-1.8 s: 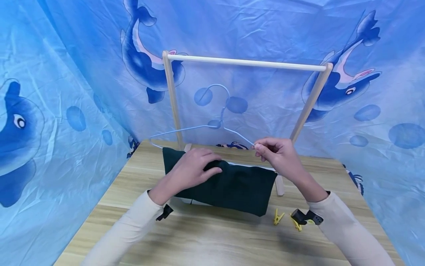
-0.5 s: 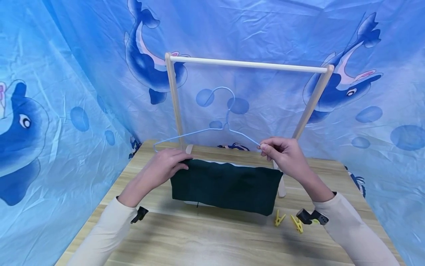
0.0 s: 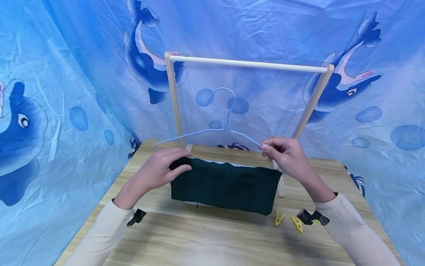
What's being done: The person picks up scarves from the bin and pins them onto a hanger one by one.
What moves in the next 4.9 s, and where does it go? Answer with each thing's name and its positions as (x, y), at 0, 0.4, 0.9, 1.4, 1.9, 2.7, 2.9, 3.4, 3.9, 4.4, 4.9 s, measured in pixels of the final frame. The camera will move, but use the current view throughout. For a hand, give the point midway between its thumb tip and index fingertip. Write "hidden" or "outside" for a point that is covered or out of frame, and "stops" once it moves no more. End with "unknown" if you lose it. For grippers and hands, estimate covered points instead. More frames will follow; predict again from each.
dark green scarf: (224, 186) (224, 186) (223, 186) (224, 185) (225, 185) (223, 181) (223, 181) (221, 178) stops
left hand: (186, 163) (177, 150) (178, 137) (177, 139) (176, 143) (175, 138) stops
right hand: (259, 148) (258, 148) (258, 148) (260, 146) (261, 144) (264, 144) (274, 145) (299, 163) (298, 188) (292, 207) (290, 216)

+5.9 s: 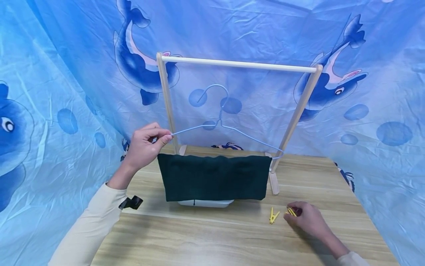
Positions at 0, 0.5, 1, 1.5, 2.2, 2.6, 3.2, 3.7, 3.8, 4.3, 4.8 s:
yellow clothespin: (292, 212) (291, 200) (288, 187) (279, 170) (244, 156) (222, 152) (197, 147) (180, 147) (178, 147) (171, 149) (171, 151)
right hand: (284, 214) (285, 200) (284, 187) (278, 171) (244, 157) (220, 152) (194, 148) (176, 145) (174, 145) (167, 145) (165, 147)

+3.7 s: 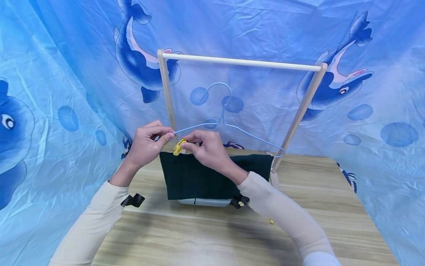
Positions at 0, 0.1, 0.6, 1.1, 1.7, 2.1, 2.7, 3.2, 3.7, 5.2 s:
yellow clothespin: (180, 147) (178, 147) (172, 148) (171, 150) (171, 149) (172, 149) (172, 150) stops
yellow clothespin: (271, 221) (271, 221) (271, 221) (271, 221) (271, 221) (271, 221) (271, 221) (271, 221) (271, 221) (280, 214)
right hand: (177, 144) (175, 144) (167, 144) (165, 146) (185, 145) (214, 149) (258, 168) (275, 196) (276, 206) (276, 211)

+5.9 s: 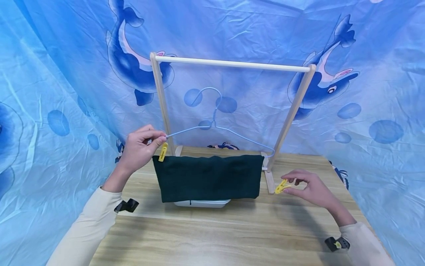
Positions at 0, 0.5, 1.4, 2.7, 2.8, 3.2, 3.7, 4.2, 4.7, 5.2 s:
yellow clothespin: (282, 187) (284, 174) (270, 156) (259, 160) stops
right hand: (281, 187) (284, 174) (272, 158) (257, 159) (257, 160) (257, 161) (260, 160) (264, 152) (256, 142) (246, 140)

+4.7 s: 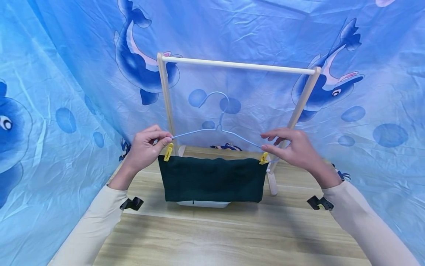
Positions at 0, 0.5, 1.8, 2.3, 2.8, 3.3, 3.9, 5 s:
light blue wire hanger: (219, 129) (219, 128) (222, 126) (227, 120) (234, 120) (249, 119) (265, 117) (279, 89)
dark green scarf: (214, 180) (214, 179) (216, 178) (222, 177) (228, 178) (240, 178) (254, 178) (270, 158)
yellow clothespin: (169, 152) (169, 152) (172, 149) (174, 146) (181, 144) (194, 141) (207, 138) (223, 114)
yellow clothespin: (264, 158) (264, 158) (267, 158) (273, 156) (280, 157) (296, 161) (314, 164) (331, 140)
left hand: (166, 139) (166, 139) (171, 137) (174, 133) (174, 133) (160, 121) (162, 115) (168, 116)
right hand: (260, 143) (251, 141) (249, 142) (255, 136) (263, 137) (280, 138) (298, 139) (313, 108)

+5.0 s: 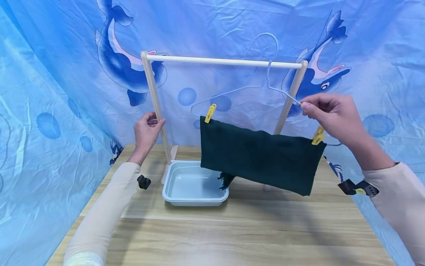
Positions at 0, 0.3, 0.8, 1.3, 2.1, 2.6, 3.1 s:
light blue wire hanger: (266, 85) (264, 75) (260, 75) (258, 84) (253, 92) stops
dark green scarf: (260, 155) (260, 148) (255, 140) (252, 140) (247, 145) stops
yellow clothespin: (211, 113) (212, 105) (215, 99) (217, 101) (216, 107) stops
yellow clothespin: (319, 135) (316, 126) (303, 122) (293, 128) (287, 136) (282, 137) (283, 139)
right hand: (300, 104) (298, 94) (287, 92) (281, 100) (274, 111) (270, 114) (270, 115)

